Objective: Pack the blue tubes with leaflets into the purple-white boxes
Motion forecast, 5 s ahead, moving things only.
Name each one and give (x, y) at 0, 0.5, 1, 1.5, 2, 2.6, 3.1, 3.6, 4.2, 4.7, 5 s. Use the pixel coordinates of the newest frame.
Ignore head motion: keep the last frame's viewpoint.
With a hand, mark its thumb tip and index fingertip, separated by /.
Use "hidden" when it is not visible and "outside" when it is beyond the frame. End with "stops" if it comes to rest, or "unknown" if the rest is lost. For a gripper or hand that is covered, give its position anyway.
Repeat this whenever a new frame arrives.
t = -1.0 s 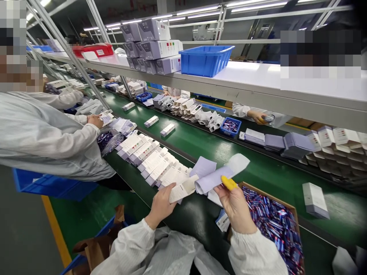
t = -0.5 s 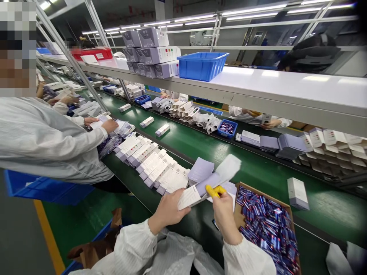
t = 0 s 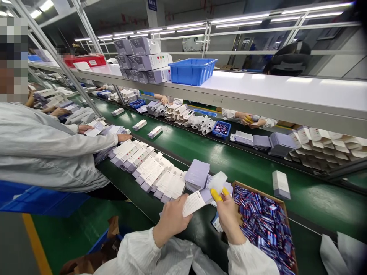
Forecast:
purple-white box: (192, 204) (205, 216) (201, 214) (204, 210) (202, 209) (210, 204) (234, 171) (250, 164) (232, 164) stops
purple leaflet bundle with white pouch: (213, 187) (203, 196) hidden hidden hidden hidden hidden hidden hidden hidden hidden
purple leaflet: hidden hidden hidden hidden hidden hidden (201, 167) (201, 168) (178, 180) (190, 206) (196, 192)
white printed leaflet: hidden hidden hidden hidden hidden hidden hidden (222, 189) (218, 189) (205, 196) (200, 209)
left hand: (191, 214)/(191, 198) (207, 218)/(202, 197) (207, 220)/(200, 191) (203, 226)/(202, 207) (206, 230)/(203, 197) (212, 230)/(202, 193) (206, 178)/(202, 170) (206, 170)/(203, 169) (173, 177)/(173, 173) (184, 184)/(196, 189) (195, 195)/(196, 193)
right hand: (211, 191)/(215, 184) (201, 204)/(199, 200) (206, 201)/(204, 203) (209, 202)/(204, 198) (203, 212)/(201, 203) (207, 219)/(202, 206) (229, 194)/(230, 187) (248, 172)/(249, 171) (221, 205)/(216, 205) (215, 215)/(205, 206) (206, 226)/(196, 217)

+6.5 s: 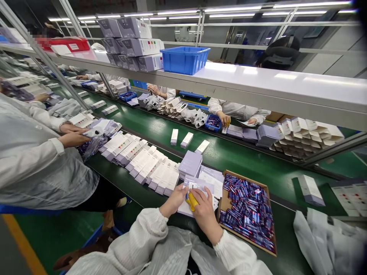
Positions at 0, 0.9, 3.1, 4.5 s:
purple leaflet: (194, 183) (199, 183) (237, 208) (192, 209)
white printed leaflet: (192, 203) (206, 202) (253, 225) (205, 219)
small blue-white card: (191, 196) (192, 192) (223, 203) hidden
blue tubes: hidden hidden (223, 206) (200, 192)
item in white pouch: hidden hidden (295, 214) (207, 202)
left hand: (192, 186)/(193, 186) (193, 185)/(196, 184) (226, 207)/(225, 210) (203, 196)/(210, 201)

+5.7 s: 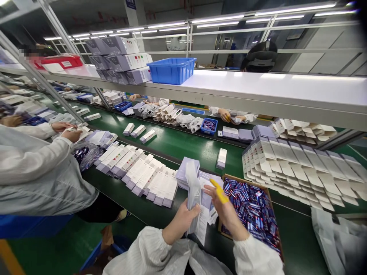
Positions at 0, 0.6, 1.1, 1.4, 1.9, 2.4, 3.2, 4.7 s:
purple leaflet: (194, 215) (194, 209) (194, 197) (210, 195) (202, 198) (195, 182) (199, 192) hidden
white printed leaflet: (201, 225) (193, 222) hidden hidden hidden hidden hidden hidden
item in white pouch: (193, 189) (193, 180) (198, 178) (229, 179) (219, 176) (215, 163) (212, 176) hidden
purple-white box: hidden hidden hidden (150, 178) (146, 174) (174, 192) (185, 206) (190, 213)
left hand: (200, 203)/(201, 198) (201, 207)/(202, 197) (198, 208)/(195, 192) (176, 206)/(173, 195) (153, 179)/(146, 173) (172, 201)/(170, 186) (188, 218)/(186, 201) (195, 220)/(192, 203)
right hand: (218, 188)/(209, 181) (193, 197)/(195, 191) (190, 198)/(198, 201) (217, 195)/(222, 193) (207, 196)/(214, 192) (204, 176)/(208, 175) (205, 187)/(210, 186) (208, 195)/(204, 191)

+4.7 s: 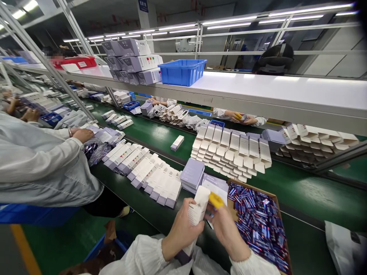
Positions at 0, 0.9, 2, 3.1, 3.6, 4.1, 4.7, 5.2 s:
purple-white box: (196, 215) (203, 220) (252, 165) (188, 144) stops
purple leaflet: hidden (192, 172) (197, 166) (179, 200) (193, 193) (177, 184) (191, 194) (192, 196)
white printed leaflet: hidden (214, 190) (214, 190) (213, 189) (196, 207) (179, 200) (189, 213) (190, 214)
left hand: (200, 223)/(196, 206) (207, 231)/(202, 199) (202, 170)/(193, 167) (175, 190)/(179, 191) (192, 194)/(194, 192) (173, 189)/(174, 187) (183, 193)/(189, 197) (186, 193)/(190, 200)
right hand: (213, 199)/(209, 194) (202, 213)/(200, 205) (256, 169)/(258, 169) (222, 196)/(218, 190) (204, 222)/(192, 218) (212, 225)/(214, 220) (218, 230)/(214, 226) (220, 221)/(216, 215)

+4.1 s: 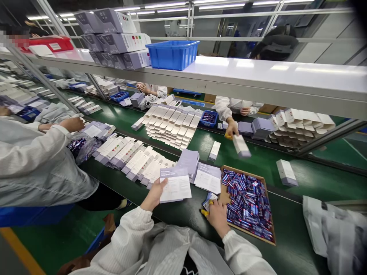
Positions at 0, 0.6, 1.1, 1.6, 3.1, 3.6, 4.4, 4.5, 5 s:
purple leaflet: (173, 173) (188, 181) (189, 183) (199, 183) (204, 181) (212, 179) (220, 176) (222, 178) (223, 189)
white printed leaflet: (176, 188) (186, 199) (187, 200) (193, 202) (199, 201) (206, 198) (218, 195) (220, 198) (220, 205)
small blue-white card: (209, 200) (210, 200) (210, 203) (196, 191) (197, 189) (201, 185) (210, 183) (212, 185) (211, 190)
blue tubes: hidden hidden hidden hidden (198, 185) (202, 184) (212, 182) (213, 184) (212, 190)
item in white pouch: hidden hidden hidden hidden hidden (334, 218) (319, 209) (319, 209) (311, 198)
left hand: (170, 178)/(171, 176) (179, 181)/(185, 185) (183, 181)/(187, 187) (191, 182)/(197, 185) (201, 182)/(203, 183) (206, 185)/(204, 183) (217, 184)/(211, 182) (218, 185)/(213, 183) (217, 190)/(215, 191)
right hand: (208, 209)/(210, 204) (213, 212)/(209, 209) (215, 204)/(212, 199) (198, 202)/(192, 203) (207, 194)/(200, 189) (216, 191)/(213, 188) (301, 217)/(309, 218) (300, 213)/(307, 214) (308, 192)/(306, 188)

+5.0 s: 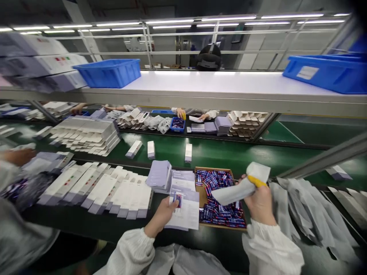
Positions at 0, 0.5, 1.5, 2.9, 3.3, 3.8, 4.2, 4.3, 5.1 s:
purple leaflet: (186, 196) (165, 216) (168, 211) (161, 200) (172, 200) (170, 201) (173, 196) (172, 195) (165, 187)
white printed leaflet: (186, 214) (174, 239) (174, 234) hidden hidden hidden hidden hidden hidden
blue tubes: (178, 201) (164, 205) hidden hidden hidden hidden hidden hidden hidden
item in white pouch: (241, 186) (153, 225) (156, 206) (150, 186) (168, 181) (166, 180) (169, 178) (168, 174) (156, 173)
purple-white box: hidden hidden hidden hidden (106, 194) (99, 189) (107, 185) (118, 189) (147, 210)
left hand: (181, 200)/(182, 200) (169, 212)/(173, 216) (174, 218)/(173, 207) (163, 215)/(159, 194) (149, 209)/(149, 197) (110, 195)/(102, 190) (112, 195)/(104, 191) (119, 199)/(113, 193) (154, 218)/(150, 203)
right hand: (248, 178)/(248, 174) (181, 189)/(180, 192) (176, 186)/(173, 186) (156, 209)/(163, 210) (174, 199)/(180, 195) (174, 200)/(181, 194) (177, 195)/(185, 191) (177, 191)/(184, 187) (163, 192)/(171, 193)

